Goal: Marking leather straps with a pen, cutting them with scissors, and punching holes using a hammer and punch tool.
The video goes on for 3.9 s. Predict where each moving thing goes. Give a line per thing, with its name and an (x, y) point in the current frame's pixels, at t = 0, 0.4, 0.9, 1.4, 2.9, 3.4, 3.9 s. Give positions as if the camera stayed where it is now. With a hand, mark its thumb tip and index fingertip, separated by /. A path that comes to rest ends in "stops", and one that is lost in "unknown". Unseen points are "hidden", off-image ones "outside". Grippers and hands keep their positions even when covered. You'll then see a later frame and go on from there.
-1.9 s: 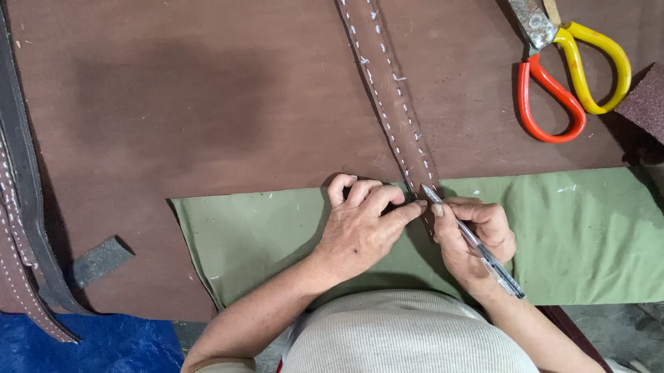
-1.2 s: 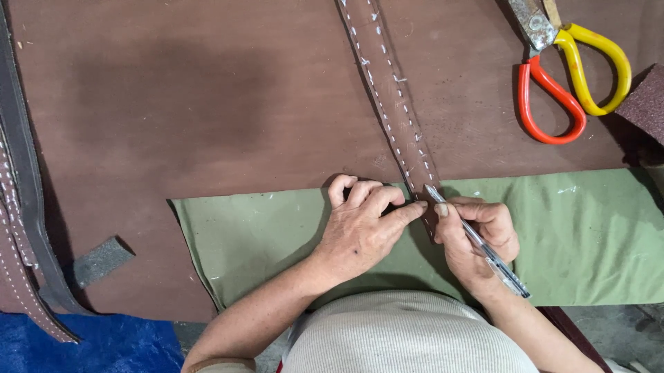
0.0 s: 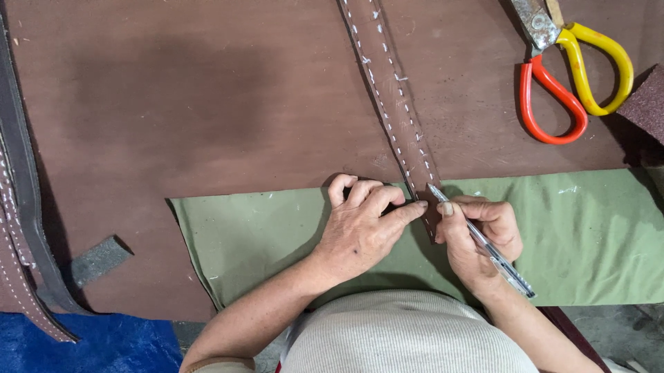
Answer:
brown leather strap with white stitching: (383, 78) (384, 78) (384, 79) (385, 80) (363, 83) (442, 156) (465, 188)
silver pen: (481, 240) (482, 242) (482, 240) (494, 247) (516, 283) (597, 298) hidden
left hand: (404, 213)/(419, 209) (403, 214)/(419, 208) (404, 213)/(420, 207) (404, 211)/(420, 208) (426, 176)/(424, 174) (400, 77)/(397, 72) (349, 29)/(347, 25)
right hand: (447, 201)/(460, 207) (448, 200)/(461, 207) (453, 201)/(457, 210) (469, 206)/(455, 225) (468, 282)/(484, 279) (575, 320)/(584, 320) unknown

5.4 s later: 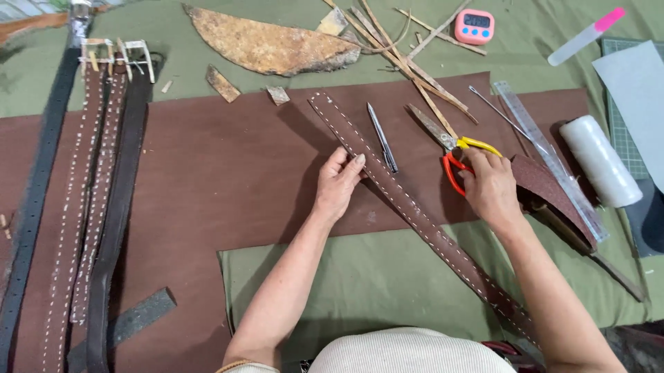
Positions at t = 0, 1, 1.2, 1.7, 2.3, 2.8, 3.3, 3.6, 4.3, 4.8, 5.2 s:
brown leather strap with white stitching: (431, 232) (412, 215) (408, 206) (401, 198) (406, 199) stops
scissors with red and yellow handles: (454, 149) (450, 160) (431, 188) (405, 202) (399, 204) (397, 205) (393, 209) (393, 211) (396, 204) stops
left hand: (364, 156)/(364, 150) (352, 153)/(353, 156) (353, 153)/(352, 143) (354, 153)/(352, 140) (354, 156)/(352, 146) (349, 154)/(350, 148) (347, 154)/(351, 146) stops
right hand: (462, 172)/(466, 149) (445, 191)/(456, 163) (429, 221)/(427, 191) (411, 236)/(423, 230) (408, 235)/(409, 229) (403, 235)/(411, 229) (398, 231)/(389, 204) (399, 229)/(388, 207) (418, 200)/(378, 212) (413, 203)/(377, 213) (406, 204)/(380, 207)

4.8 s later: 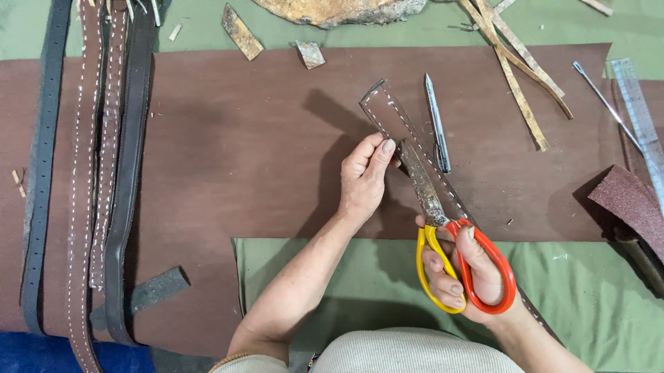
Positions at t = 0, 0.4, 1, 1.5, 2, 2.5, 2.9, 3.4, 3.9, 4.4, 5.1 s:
brown leather strap with white stitching: (459, 213) (456, 208) (455, 209) (456, 210) (455, 221) (456, 230) (462, 237) (456, 230) stops
scissors with red and yellow handles: (440, 225) (442, 223) (443, 222) (444, 223) (479, 223) (455, 136) (497, 188) (473, 225) (471, 226) (450, 249) (442, 251)
left hand: (390, 144)/(395, 147) (390, 141)/(396, 139) (390, 140)/(395, 138) (391, 141)/(395, 139) (400, 145)/(398, 152) (406, 154)/(400, 143) (416, 164)/(408, 146) (440, 165)/(426, 138) (375, 118)/(383, 110) (440, 256)/(441, 228) (431, 229)/(448, 232)
right hand: (467, 228)/(417, 225) (459, 228)/(421, 217) (448, 243)/(437, 220) (463, 231)/(424, 220) (459, 245)/(475, 204) (449, 158)/(466, 122) (473, 208)/(505, 170) (467, 260)/(482, 220) (468, 262)/(481, 221) (461, 288)/(467, 249) (475, 316)/(533, 251)

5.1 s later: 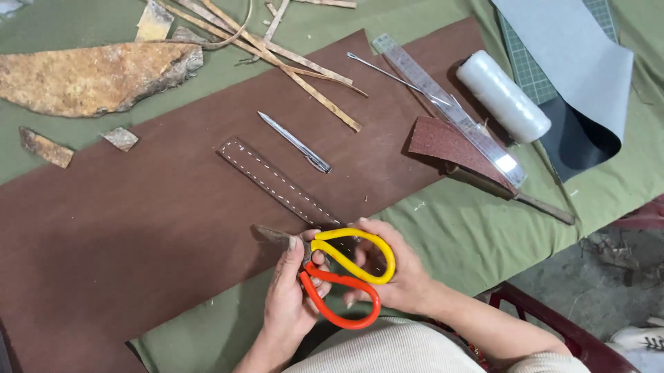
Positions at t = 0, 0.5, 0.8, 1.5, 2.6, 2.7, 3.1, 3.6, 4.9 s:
brown leather strap with white stitching: (334, 228) (339, 236) (339, 234) (344, 236) (350, 233) (350, 233) (348, 234) (345, 232) (334, 224)
scissors with red and yellow handles: (311, 256) (365, 200) (372, 152) (356, 164) stops
large punch tool with wooden handle: (508, 193) (508, 193) (508, 193) (546, 211) (514, 189) (512, 197) (485, 246) (430, 240) (372, 140)
dark red sandpaper piece: (456, 149) (456, 149) (456, 149) (483, 155) (476, 130) (472, 132) (422, 184) stops
clear plastic ruler: (449, 109) (449, 109) (449, 109) (455, 102) (413, 124) stops
left hand: (295, 241)/(315, 236) (348, 260)/(350, 246) (346, 243)/(332, 218) (345, 243)/(333, 218) (342, 241)/(333, 220) (343, 241)/(333, 220) (342, 243)/(333, 221) (337, 241)/(326, 218) (335, 242)/(327, 221)
right hand: (349, 302)/(364, 224) (362, 237)/(391, 215) (398, 173)/(381, 159) (490, 204)/(490, 171) (512, 205)/(521, 181) (513, 212)/(523, 185) (468, 254)/(471, 223) (368, 239)/(377, 229) (313, 150)/(322, 153)

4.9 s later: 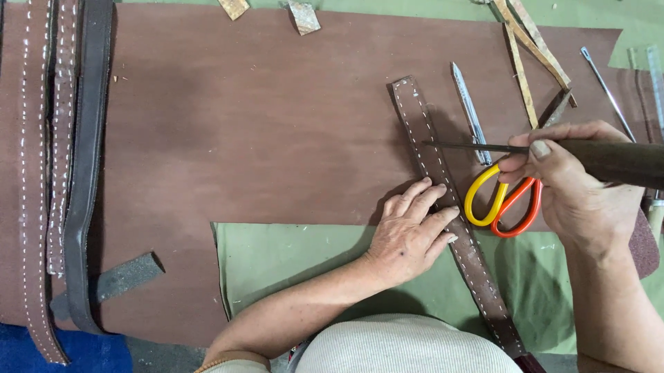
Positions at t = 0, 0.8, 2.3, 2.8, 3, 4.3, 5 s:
brown leather strap with white stitching: (451, 216) (451, 214) (451, 214) (453, 232) stops
large punch tool with wooden handle: (581, 159) (548, 147) (546, 129) (567, 105) (565, 104) (546, 96) (508, 100)
small awl with light wooden handle: (656, 212) (656, 212) (656, 212) (656, 212) (656, 212) (656, 212) outside
left hand: (451, 235)/(454, 211) (450, 234)/(454, 211) (452, 234)/(455, 212) (448, 171)/(446, 127) (593, 193)/(594, 65) (589, 121)/(597, 84) (549, 122)/(541, 92)
right hand: (535, 140)/(536, 147) (494, 147)/(505, 138) (495, 137)/(508, 130) (489, 141)/(484, 127) (490, 133)/(478, 130) (584, 167)/(586, 162) (620, 211)/(645, 196)

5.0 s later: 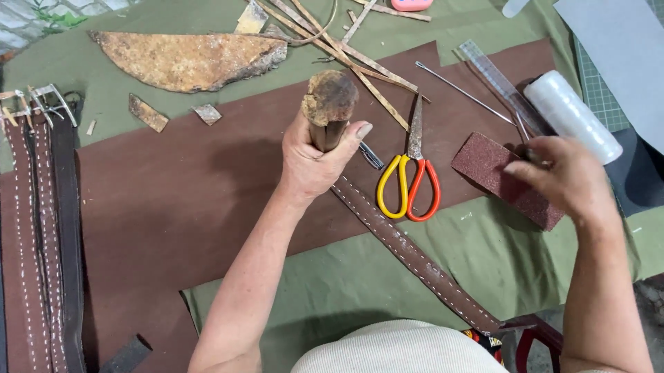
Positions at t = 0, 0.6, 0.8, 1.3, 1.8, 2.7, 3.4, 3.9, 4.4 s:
scissors with red and yellow handles: (413, 157) (413, 157) (413, 157) (413, 157) (410, 159) (403, 167) stops
large punch tool with wooden handle: (328, 124) (330, 126) (333, 125) (334, 121) (331, 122) (342, 117) (341, 119) (335, 123) (330, 124)
small awl with light wooden handle: (531, 150) (538, 157) (539, 155) (526, 145) (504, 148) (473, 152) (360, 124) (442, 49) hidden
left hand: (364, 128)/(345, 112) (365, 130)/(349, 108) (367, 130)/(350, 110) (365, 129)/(353, 108) (369, 123)/(348, 109) (369, 128)/(355, 119) (368, 129)/(349, 125) (364, 132)/(349, 125) (364, 132)/(351, 108)
right hand: (507, 168)/(525, 149) (517, 170)/(539, 150) (529, 164)/(559, 147) (520, 150)/(537, 132) (415, 164)/(423, 149) (498, 147)/(499, 125) (528, 82)/(519, 72) (559, 92)/(543, 73) unknown

